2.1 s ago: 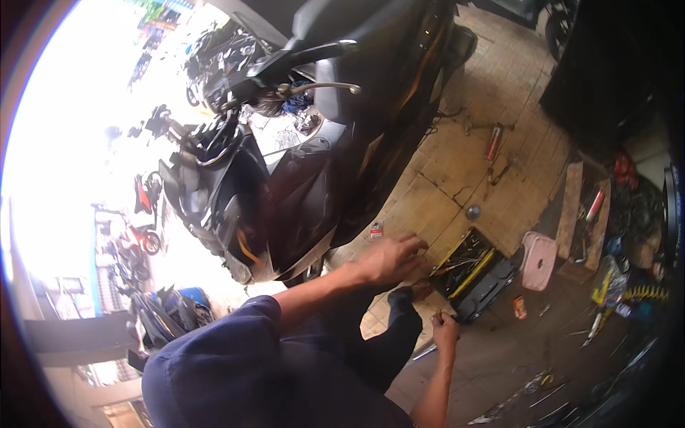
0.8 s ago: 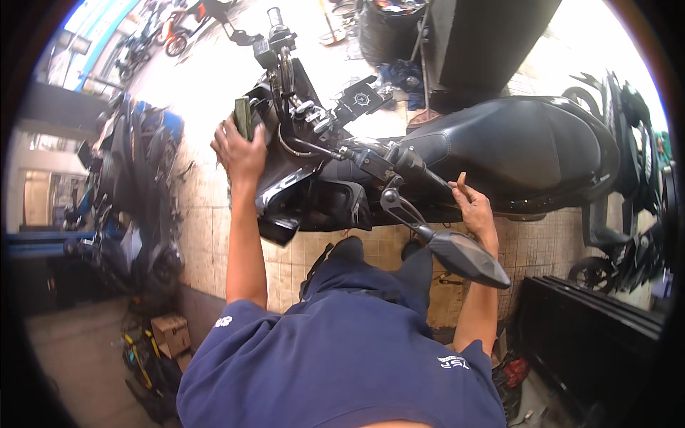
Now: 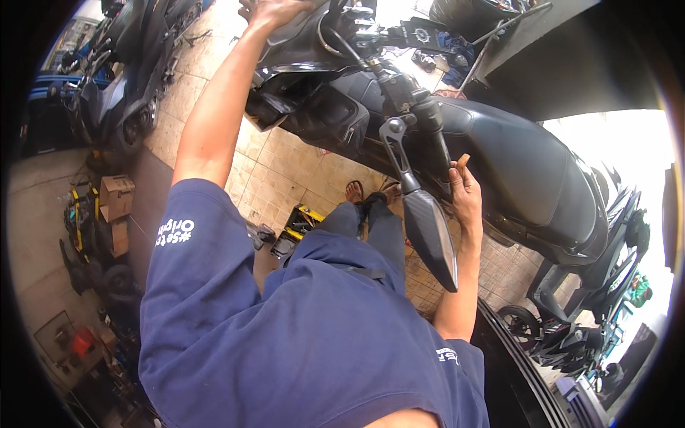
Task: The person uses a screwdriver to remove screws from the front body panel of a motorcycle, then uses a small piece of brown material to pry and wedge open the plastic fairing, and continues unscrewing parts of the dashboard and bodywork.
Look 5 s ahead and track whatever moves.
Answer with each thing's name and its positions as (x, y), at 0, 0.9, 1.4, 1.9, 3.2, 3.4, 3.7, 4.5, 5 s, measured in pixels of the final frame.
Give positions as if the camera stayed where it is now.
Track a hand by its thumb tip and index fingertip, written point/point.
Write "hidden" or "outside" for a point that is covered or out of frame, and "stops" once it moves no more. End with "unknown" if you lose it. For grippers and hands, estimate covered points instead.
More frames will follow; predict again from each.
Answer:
small green tray: hidden (359, 192) (379, 189) (379, 182) (380, 154) stops
flat brown pry stick: (462, 164) (456, 179) (295, 130) (418, 214) (350, 71) (346, 72) (347, 74) (338, 73) (347, 72)
scooter handlebar assembly: (348, 27) (348, 27) (348, 27) (348, 27) (347, 9) (389, 35) (374, 23) (369, 33) (373, 31)
left hand: (314, 5)/outside (349, 202)/(341, 183) (371, 198)/(363, 178) (370, 192)/(373, 170) (163, 179)/(154, 143) (269, 148)/(229, 117) (243, 169)/(222, 144) (287, 133)/(233, 93) (288, 134)/(248, 93)
right hand: (452, 170)/(449, 164) (441, 163)/(441, 175) (282, 144)/(292, 156) (417, 217)/(416, 228) (358, 81)/(353, 79) (354, 82)/(348, 79) (351, 81)/(349, 73) (343, 82)/(336, 78) (352, 78)/(347, 83)

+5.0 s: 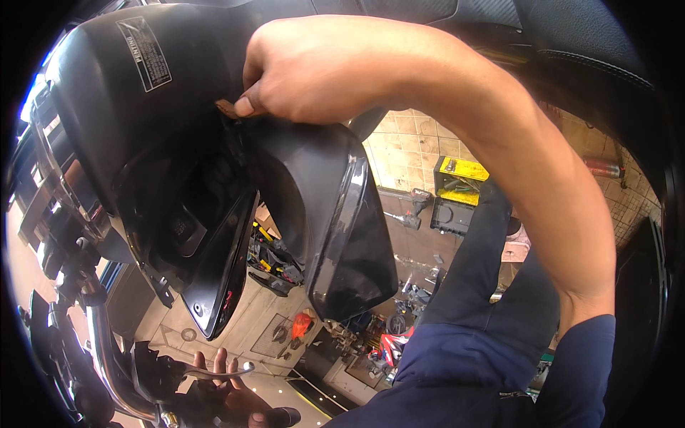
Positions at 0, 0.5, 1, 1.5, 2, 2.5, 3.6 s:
flat brown pry stick: (228, 108) (239, 86) (248, 70) (252, 89) (258, 181) (239, 155) (239, 100)
black glovebox lid with hand sticker: (342, 225) (342, 225) (342, 225) (342, 225) (241, 249) (220, 246) (205, 234)
left hand: (247, 398)/(192, 366) (263, 404)/(200, 369) (257, 397)/(198, 360) (266, 405)/(225, 370) (264, 408)/(239, 375) (260, 412)/(230, 379) (258, 422)/(242, 388)
right hand: (243, 113)/(269, 102) (245, 136)/(251, 138) (275, 73)/(272, 74) (264, 84)/(258, 84) (252, 180)/(257, 181) (224, 169)/(229, 170) (244, 107)/(251, 121)

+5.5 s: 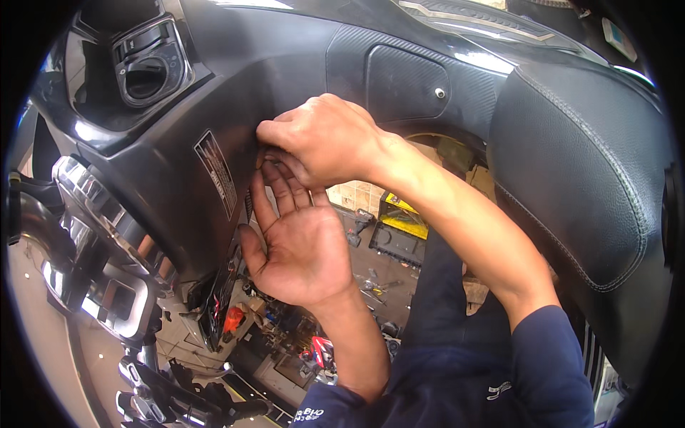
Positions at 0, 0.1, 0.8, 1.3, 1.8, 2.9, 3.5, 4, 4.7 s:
flat brown pry stick: (260, 158) (258, 158) (322, 168) (297, 186) (260, 190) (272, 179) (372, 212) (275, 221) (260, 209)
left hand: (236, 228)/(255, 167) (235, 228)/(255, 167) (246, 201)/(249, 174) (250, 207)/(262, 178) (249, 190)/(248, 172) (253, 217)/(248, 168) (235, 187)/(257, 144) (250, 189)/(268, 145) (250, 197)/(275, 135)
right hand: (281, 155)/(284, 142) (282, 147)/(284, 133) (361, 186)/(355, 189) (323, 188)/(305, 173) (277, 202)/(272, 213) (295, 181)/(288, 195) (381, 222)/(339, 184) (303, 222)/(293, 199) (284, 212)/(279, 198)

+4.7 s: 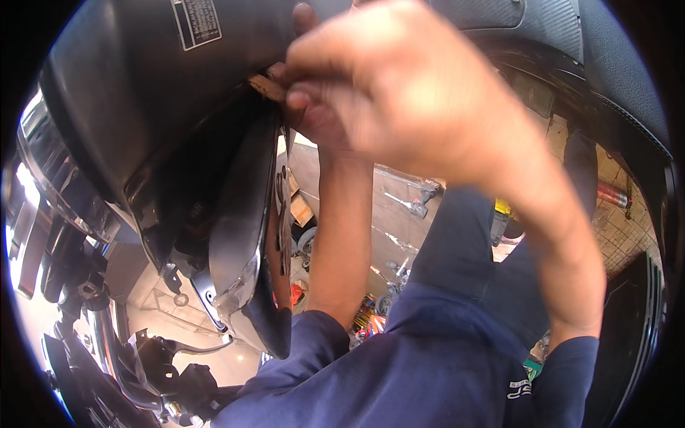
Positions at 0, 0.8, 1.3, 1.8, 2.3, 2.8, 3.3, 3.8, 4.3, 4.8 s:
flat brown pry stick: (270, 88) (276, 78) (272, 92) (270, 120) (257, 130) (271, 97) (255, 109) (389, 97) outside (301, 5)
left hand: (266, 90)/(300, 8) (245, 80)/outside (272, 71)/outside (268, 50)/outside (285, 52)/outside (299, 80)/outside (303, 62)/outside (285, 66)/outside (285, 80)/(303, 18) (284, 88)/(307, 24)
right hand: (310, 93)/(301, 71) (386, 84)/(365, 70) (275, 120)/(287, 98) (326, 149)/(335, 129) (311, 171)/(304, 142) (337, 125)/(333, 121) (259, 134)/(286, 126) (412, 118)/(413, 98) outside/(350, 7) outside/(314, 3)

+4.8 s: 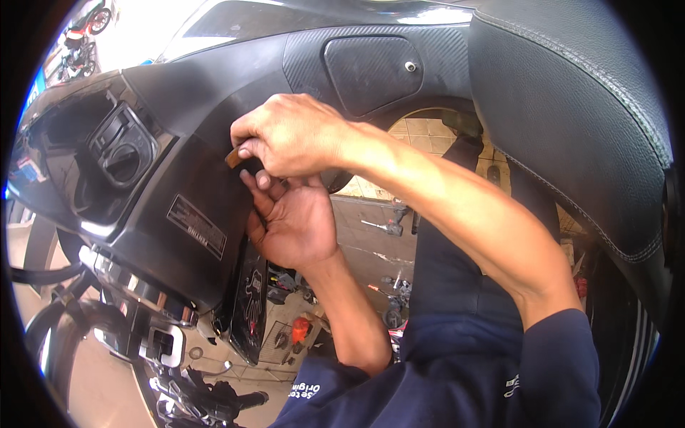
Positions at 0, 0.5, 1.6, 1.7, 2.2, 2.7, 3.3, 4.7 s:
flat brown pry stick: (234, 157) hidden hidden (247, 176) (242, 173) (238, 170) (129, 183) (253, 172)
black cover panel with warning label: (184, 230) (184, 230) (184, 230) (184, 230) (184, 230) (184, 230) (209, 258) (273, 249)
left hand: (244, 215)/(243, 175) (241, 212)/(242, 171) (241, 215)/(257, 206) (242, 217)/(256, 202) (246, 214)/(249, 180) (241, 240)/(246, 193) (238, 241)/(233, 196) (253, 248)/(251, 219)
right hand: (247, 148)/(242, 148) (266, 159)/(264, 159) (270, 180)/(273, 191) (266, 177)/(275, 188) (264, 181)/(268, 180) (251, 161)/(250, 167) (136, 238)/(136, 172) (218, 227)/(224, 209)

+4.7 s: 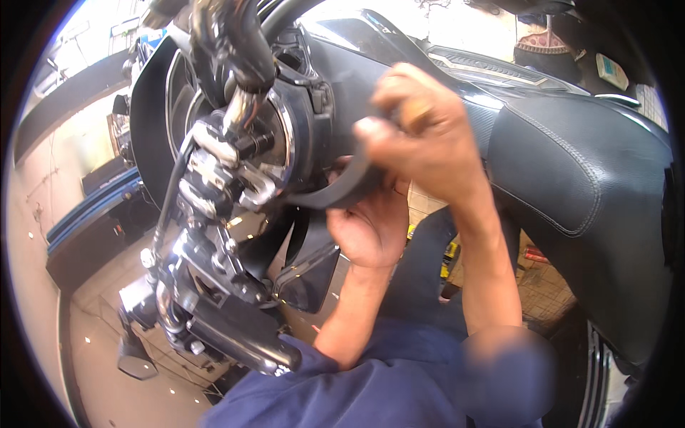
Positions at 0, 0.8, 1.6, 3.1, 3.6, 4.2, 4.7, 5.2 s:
flat brown pry stick: (414, 111) hidden (482, 247) (402, 260) hidden hidden hidden hidden
black cover panel with warning label: (348, 182) (625, 259) (652, 245) stops
left hand: (337, 173)/(352, 151) (476, 295)/(512, 239) (446, 262)/(452, 259) (434, 239)/(438, 225) (437, 241)/(447, 230) (431, 246)/(432, 233) (433, 255)/(434, 243) (457, 292)/(458, 282)

